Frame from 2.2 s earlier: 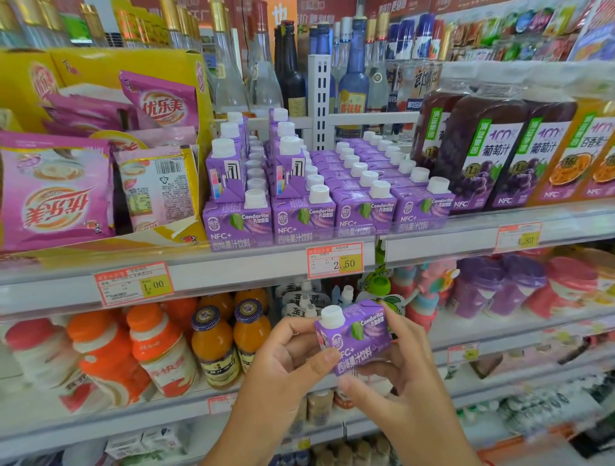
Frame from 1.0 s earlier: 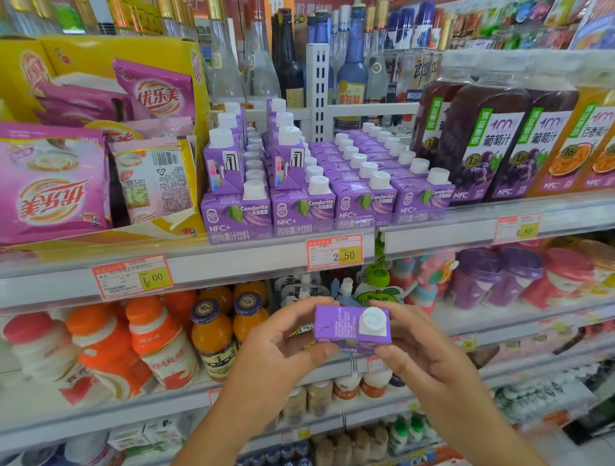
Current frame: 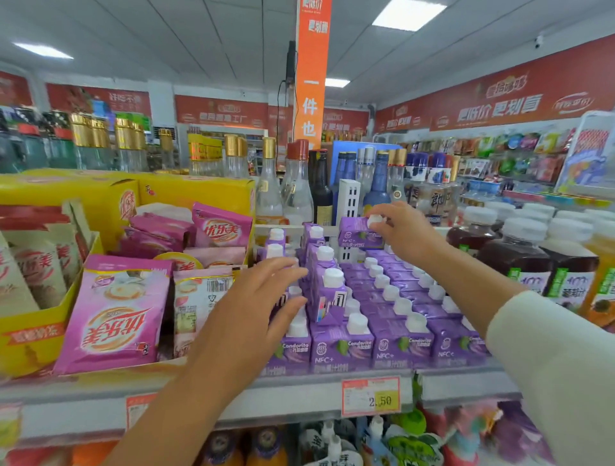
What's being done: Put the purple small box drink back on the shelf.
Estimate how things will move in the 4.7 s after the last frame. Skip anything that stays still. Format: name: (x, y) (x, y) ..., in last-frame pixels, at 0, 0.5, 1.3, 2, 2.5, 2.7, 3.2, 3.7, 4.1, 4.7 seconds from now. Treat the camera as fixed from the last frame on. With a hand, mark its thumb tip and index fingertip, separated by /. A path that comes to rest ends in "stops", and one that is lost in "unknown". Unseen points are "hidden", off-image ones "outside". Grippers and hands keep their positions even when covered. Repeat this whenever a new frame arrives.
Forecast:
small purple juice carton: (362, 233) (352, 261) hidden hidden hidden hidden hidden hidden hidden hidden
small purple juice carton: (329, 301) (329, 301) (328, 297) (385, 396) (379, 421) (387, 429) (387, 462) (384, 450) (392, 461) outside
left hand: (304, 296)/(306, 271) (304, 295)/(310, 277) (299, 301)/(302, 259) (363, 413)/(352, 356) (357, 439)/(356, 395) (369, 451)/(372, 409) outside/(372, 423) outside/(361, 433) outside/(368, 419) outside/(382, 451)
right hand: (373, 220)/(366, 216) (360, 249)/(354, 251) (300, 295)/(333, 266) (419, 403)/(403, 348) (413, 450)/(418, 409) outside/(406, 391) outside/(409, 454) outside/(417, 432) outside/(394, 430) outside/(414, 455)

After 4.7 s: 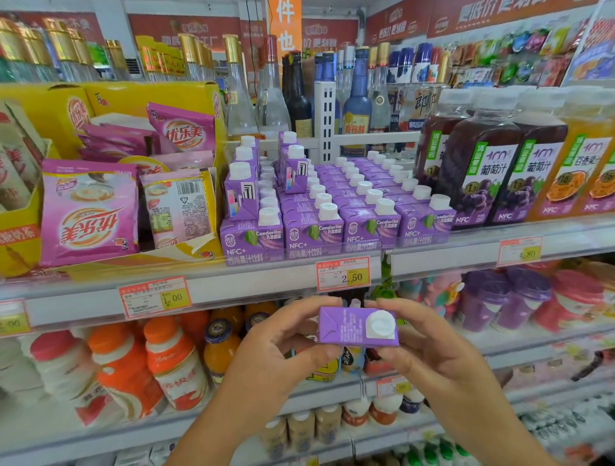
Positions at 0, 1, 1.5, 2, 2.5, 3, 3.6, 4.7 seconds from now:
small purple juice carton: (358, 327) (337, 130) (323, 155) (326, 165) hidden hidden hidden hidden
small purple juice carton: (294, 173) (294, 173) (294, 173) (294, 173) (294, 171) (332, 165) (352, 270) (361, 294)
left hand: (345, 351)/(346, 302) (261, 174)/(257, 152) (260, 182)/(260, 149) (257, 180)/(261, 154) (257, 175)/(260, 154) (284, 187)/(267, 139) (334, 278)/(329, 245) (350, 310)/(337, 275)
right hand: (383, 352)/(373, 302) (354, 110)/(345, 102) (334, 143)/(330, 139) (341, 149)/(330, 152) (279, 152)/(286, 144) (347, 151)/(335, 120) (376, 277)/(368, 228) (373, 313)/(373, 268)

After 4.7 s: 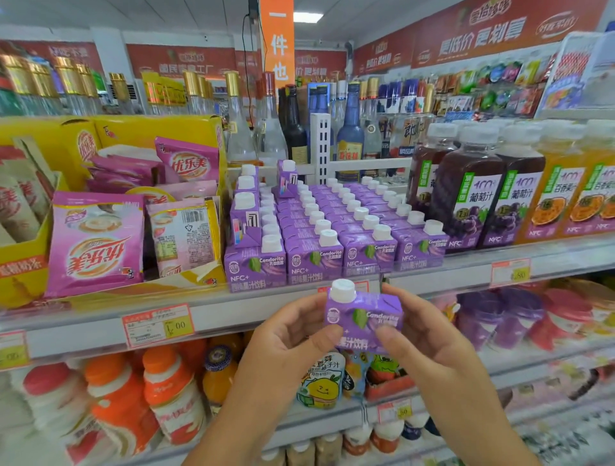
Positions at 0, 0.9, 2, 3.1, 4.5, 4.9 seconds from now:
small purple juice carton: (363, 319) (359, 341) (377, 253) (404, 209) stops
small purple juice carton: (287, 182) (287, 182) (287, 182) (287, 182) (330, 210) (332, 281)
left hand: (354, 336)/(340, 300) (361, 344)/(353, 303) (339, 256)/(336, 219) (266, 224)/(267, 198) (283, 217)/(272, 165) (311, 293)/(307, 243)
right hand: (376, 339)/(374, 294) (386, 348)/(361, 307) (403, 265)/(391, 240) (365, 163)/(346, 155) (346, 219)/(321, 186) (344, 297)/(334, 260)

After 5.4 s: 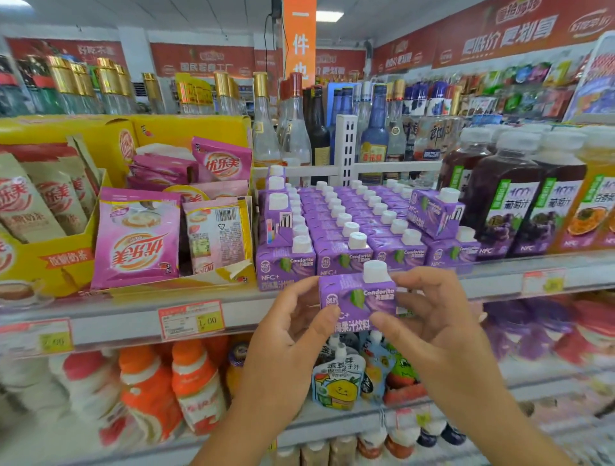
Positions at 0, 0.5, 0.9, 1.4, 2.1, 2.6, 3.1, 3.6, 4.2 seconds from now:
small purple juice carton: (357, 301) (377, 329) (373, 341) (380, 331) (380, 355) (376, 336) (403, 169) (401, 184) (404, 192)
left hand: (341, 313)/(333, 279) (346, 335)/(361, 321) (368, 344)/(365, 316) (358, 353)/(359, 318) (371, 358)/(365, 326) (361, 328)/(357, 295) (322, 215)/(320, 177) (302, 220)/(300, 194) (300, 224)/(302, 196)
right hand: (375, 324)/(394, 287) (337, 369)/(389, 317) (398, 357)/(372, 325) (376, 348)/(403, 307) (395, 361)/(385, 326) (413, 318)/(386, 296) (431, 158)/(409, 155) (411, 163)/(401, 166) (411, 179)/(404, 179)

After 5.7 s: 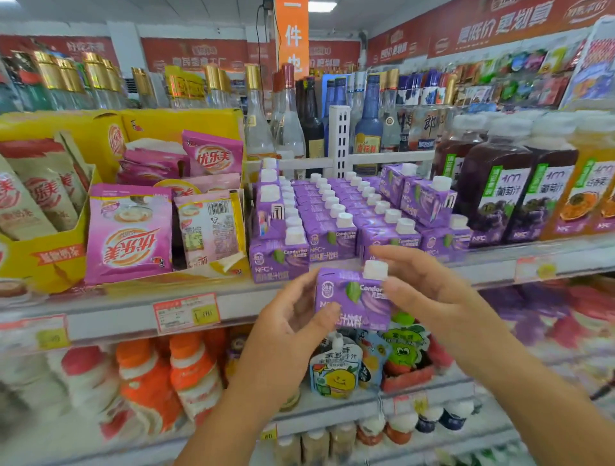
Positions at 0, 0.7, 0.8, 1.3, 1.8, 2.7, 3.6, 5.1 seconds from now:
small purple juice carton: (353, 299) (376, 331) (374, 338) (372, 341) (385, 339) (376, 343) (363, 140) (380, 170)
left hand: (347, 304)/(336, 272) (348, 337)/(366, 317) (357, 330)/(360, 307) (361, 341)/(357, 309) (345, 339)/(370, 328) (367, 349)/(368, 306) (281, 211)/(284, 184) (280, 210)/(285, 169)
right hand: (385, 290)/(368, 256) (354, 369)/(383, 303) (366, 371)/(372, 312) (394, 350)/(390, 312) (356, 370)/(384, 304) (409, 347)/(391, 310) (381, 129)/(369, 131) (332, 214)/(327, 210)

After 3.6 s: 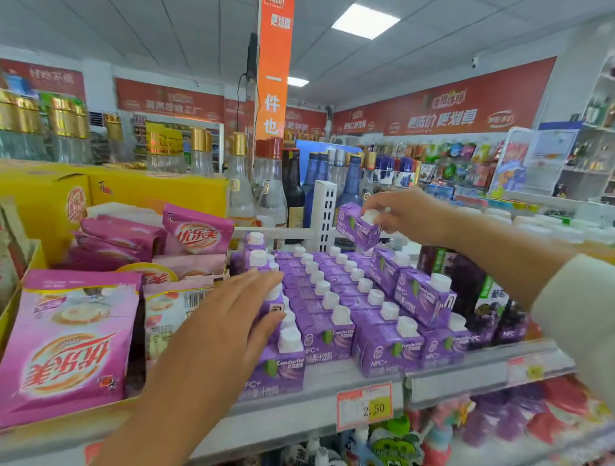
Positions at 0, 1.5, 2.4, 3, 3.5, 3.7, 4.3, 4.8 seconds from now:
small purple juice carton: (357, 226) (370, 253) stops
small purple juice carton: (326, 340) (327, 339) (373, 439) outside outside outside outside outside
left hand: (278, 312)/(280, 274) (276, 309)/(285, 261) (370, 457)/(360, 402) outside outside/(367, 453) outside outside outside/(378, 460)
right hand: (375, 217)/(362, 216) (330, 310)/(323, 302) (420, 445)/(397, 389) outside outside/(405, 462) outside outside outside

